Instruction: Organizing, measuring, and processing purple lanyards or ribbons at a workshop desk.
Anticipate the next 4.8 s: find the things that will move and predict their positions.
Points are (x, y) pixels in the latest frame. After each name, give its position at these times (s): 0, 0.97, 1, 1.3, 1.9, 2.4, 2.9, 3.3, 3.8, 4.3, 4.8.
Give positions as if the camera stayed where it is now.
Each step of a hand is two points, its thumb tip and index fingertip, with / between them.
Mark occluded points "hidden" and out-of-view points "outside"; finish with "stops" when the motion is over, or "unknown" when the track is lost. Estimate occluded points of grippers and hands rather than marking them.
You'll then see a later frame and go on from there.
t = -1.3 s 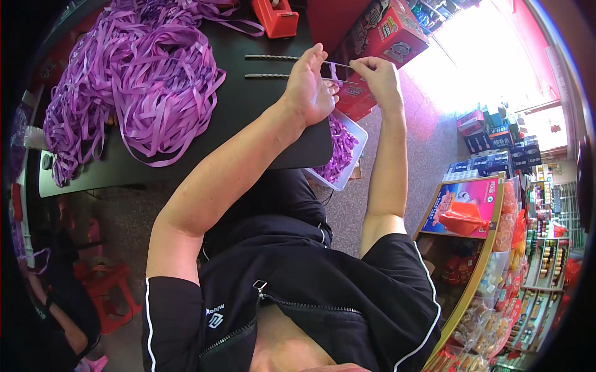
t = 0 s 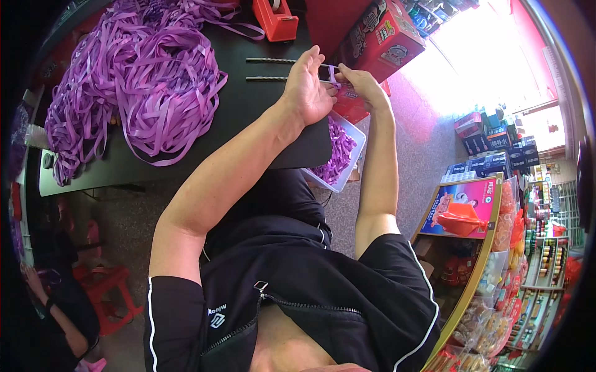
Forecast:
small tied purple ribbon: (332, 76) (330, 85) (329, 84) (333, 84) (335, 84) (335, 84) (342, 87) (349, 85) hidden hidden hidden
long purple ribbon strand: hidden hidden hidden hidden hidden hidden hidden hidden hidden (116, 169) (113, 189)
left hand: (317, 47)/(325, 60) (299, 93)/(307, 77) (299, 94)/(308, 78) (301, 98)/(309, 78) (304, 98)/(314, 76) (285, 89)/(309, 73) (287, 88)/(309, 67) (295, 93)/(321, 78) (305, 124)/(305, 100) (90, 100)/(94, 89) (74, 108)/(78, 94)
right hand: (337, 70)/(335, 77) (329, 68)/(326, 69) (331, 67)/(328, 69) (346, 82)/(343, 85) (338, 93)/(337, 97) (330, 71)/(326, 71) (353, 83)/(342, 89) (350, 90)/(345, 95) (327, 146)/(334, 141) (384, 79)/(380, 72) (173, 175)/(159, 174)

